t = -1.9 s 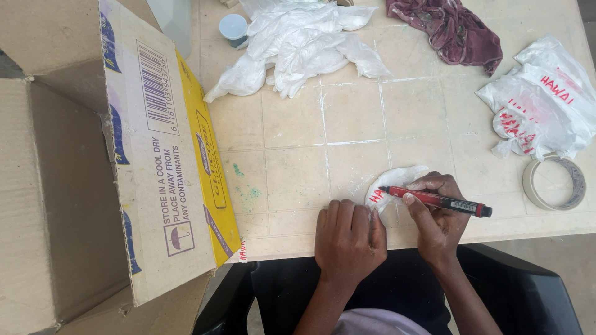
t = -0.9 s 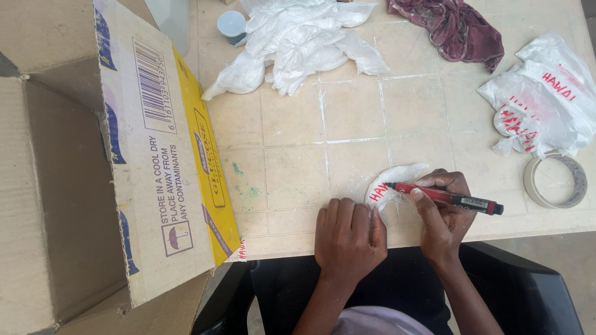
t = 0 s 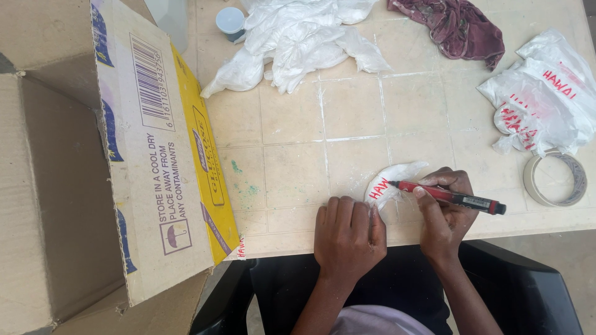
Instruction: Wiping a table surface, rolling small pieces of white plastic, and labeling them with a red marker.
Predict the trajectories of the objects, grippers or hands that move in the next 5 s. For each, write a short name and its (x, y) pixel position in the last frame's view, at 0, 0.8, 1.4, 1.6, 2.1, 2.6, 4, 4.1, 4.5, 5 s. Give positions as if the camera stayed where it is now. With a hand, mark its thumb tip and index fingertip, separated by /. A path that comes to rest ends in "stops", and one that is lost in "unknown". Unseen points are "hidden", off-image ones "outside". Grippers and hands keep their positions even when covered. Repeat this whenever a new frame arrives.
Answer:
red marker pen: (448, 196) (450, 195) (451, 195) (447, 194) (452, 193) (447, 191) (461, 245) (469, 244) (464, 234) (404, 264)
red marker cap: hidden hidden hidden hidden hidden hidden (350, 213) (348, 215) (364, 227) (351, 220)
left hand: (371, 210)/(367, 213) (371, 210)/(367, 215) (370, 210)/(366, 214) (370, 210)/(366, 214) (371, 211)/(367, 215) (371, 210)/(367, 215) (338, 202)/(345, 200) (333, 203)/(349, 195) (359, 219)/(361, 222) (343, 214)/(352, 194)
right hand: (421, 194)/(427, 186) (422, 190)/(430, 185) (424, 193)/(432, 186) (420, 190)/(427, 185) (426, 186)/(432, 184) (420, 185)/(429, 183) (431, 237)/(449, 234) (440, 235)/(453, 231) (446, 221)/(452, 225) (371, 258)/(398, 252)

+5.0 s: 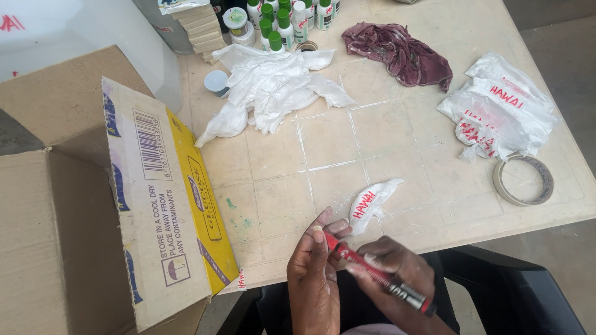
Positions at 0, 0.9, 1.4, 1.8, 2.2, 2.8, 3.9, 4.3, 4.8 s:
red marker pen: (380, 275) (326, 277) (340, 271) (357, 272) (330, 269) (306, 267) stops
small white plastic packet: (370, 201) (370, 201) (370, 201) (370, 201) (370, 201) (366, 211) (387, 205) (389, 205) (409, 199)
left hand: (319, 235)/(330, 216) (276, 236)/(281, 235) (290, 235)/(317, 248) (302, 237)/(332, 254) (287, 233)/(293, 217) (266, 224)/(282, 213) (269, 221)/(283, 213) stops
right hand: (351, 273)/(373, 265) (332, 303)/(341, 275) (339, 291)/(350, 268) (362, 286)/(354, 280) (364, 269)/(357, 244) (380, 218)/(366, 197) (394, 214)/(394, 200) (395, 215)/(394, 197) (415, 206)/(417, 196)

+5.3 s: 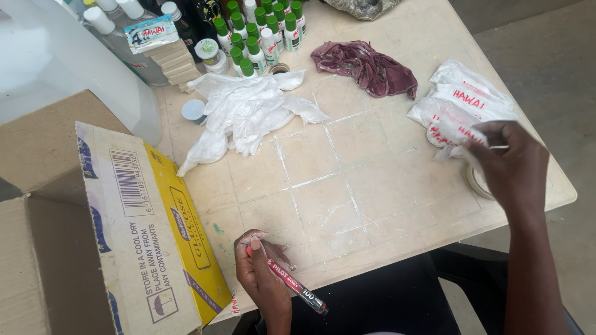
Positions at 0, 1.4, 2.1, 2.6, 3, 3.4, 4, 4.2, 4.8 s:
red marker pen: (288, 280) (279, 280) (269, 246) (244, 193) (243, 185) (252, 220) stops
small white plastic packet: (480, 134) (465, 120) stops
small white plastic packet: (305, 110) (305, 110) (305, 110) (305, 110) (307, 103) (322, 106) (344, 215) (347, 210) (350, 208)
left hand: (253, 239)/(266, 232) (236, 245)/(252, 235) (224, 228)/(232, 219) (242, 192)/(219, 169) (265, 193)/(231, 176) (269, 225)/(259, 207) (335, 213)/(335, 212) (334, 216)/(333, 211) (333, 209)/(327, 205)
right hand: (468, 146)/(480, 135) (322, 235)/(323, 233) (335, 164)/(344, 145) (335, 151)/(345, 134) (300, 114)/(315, 90) (326, 106)/(323, 101) (351, 212)/(346, 211) (359, 212)/(361, 206) (374, 214)/(380, 195)

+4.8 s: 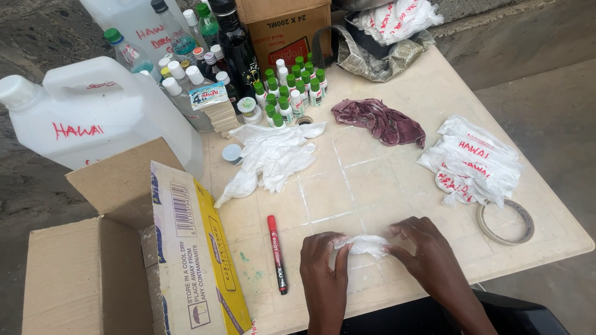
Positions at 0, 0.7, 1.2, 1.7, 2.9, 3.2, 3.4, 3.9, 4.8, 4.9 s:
small white plastic packet: (365, 245) (368, 240) (367, 234) (363, 241) (352, 243) (354, 243) (356, 243) (366, 236) (371, 238) (373, 238)
left hand: (349, 245)/(344, 241) (346, 247)/(342, 249) (348, 245)/(347, 241) (326, 248)/(326, 236) (340, 246)/(338, 241) (348, 248)/(342, 248) (346, 250)/(343, 252) (364, 250)/(345, 232) (362, 253)/(361, 234) (357, 251)/(357, 230)
right hand: (387, 251)/(393, 234) (394, 241)/(393, 238) (396, 241)/(395, 234) (393, 251)/(388, 253) (362, 259)/(371, 251) (365, 250)/(371, 239) (369, 248)/(375, 241) (382, 244)/(382, 241) (389, 233)/(386, 228) (393, 228)/(390, 224)

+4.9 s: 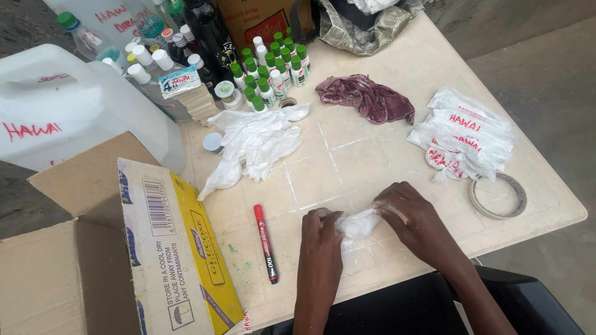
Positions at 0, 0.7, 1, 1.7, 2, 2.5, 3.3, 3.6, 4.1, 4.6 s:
left hand: (343, 238)/(343, 217) (334, 218)/(335, 213) (335, 235)/(335, 230) (338, 239)/(332, 242) (339, 236)/(333, 240) (350, 240)/(347, 219) (351, 226)/(344, 236) (346, 232)/(348, 229) (358, 235)/(351, 224) (342, 234)/(337, 220)
right hand: (379, 212)/(376, 208) (388, 210)/(384, 205) (388, 223)/(385, 222) (385, 220)/(384, 213) (377, 239)/(372, 228) (364, 230)/(364, 223) (371, 234)/(368, 224) (369, 239)/(366, 228) (371, 225)/(366, 221) (370, 212)/(367, 209)

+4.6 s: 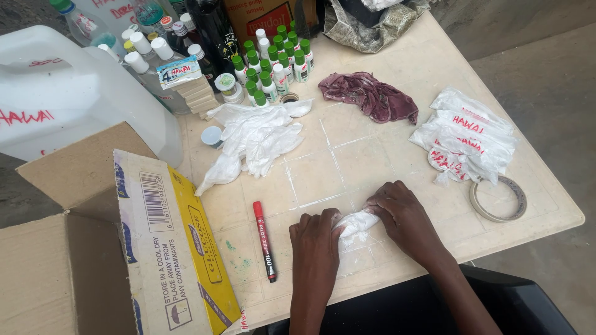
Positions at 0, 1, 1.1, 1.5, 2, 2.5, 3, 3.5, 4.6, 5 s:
red marker pen: (264, 241) (264, 241) (264, 241) (264, 241) (264, 241) (264, 241) (264, 241) (269, 235) (273, 223) (273, 216)
small white plastic packet: (356, 225) (354, 220) (356, 221) (352, 222) (358, 221) (357, 222) (346, 233) stops
left hand: (344, 232)/(339, 218) (344, 248)/(353, 220) (349, 248)/(353, 229) (352, 248)/(350, 230) (354, 256)/(350, 231) (362, 258)/(354, 235) (289, 258)/(271, 242) (263, 251)/(260, 246) (271, 234)/(269, 241) (269, 231)/(266, 237)
right hand: (373, 211)/(369, 207) (371, 238)/(360, 225) (371, 240)/(361, 229) (378, 243)/(356, 222) (382, 239)/(370, 220) (382, 242)/(367, 221) (388, 234)/(382, 220) (380, 227)/(378, 218) (372, 229)/(370, 213) (378, 230)/(372, 215)

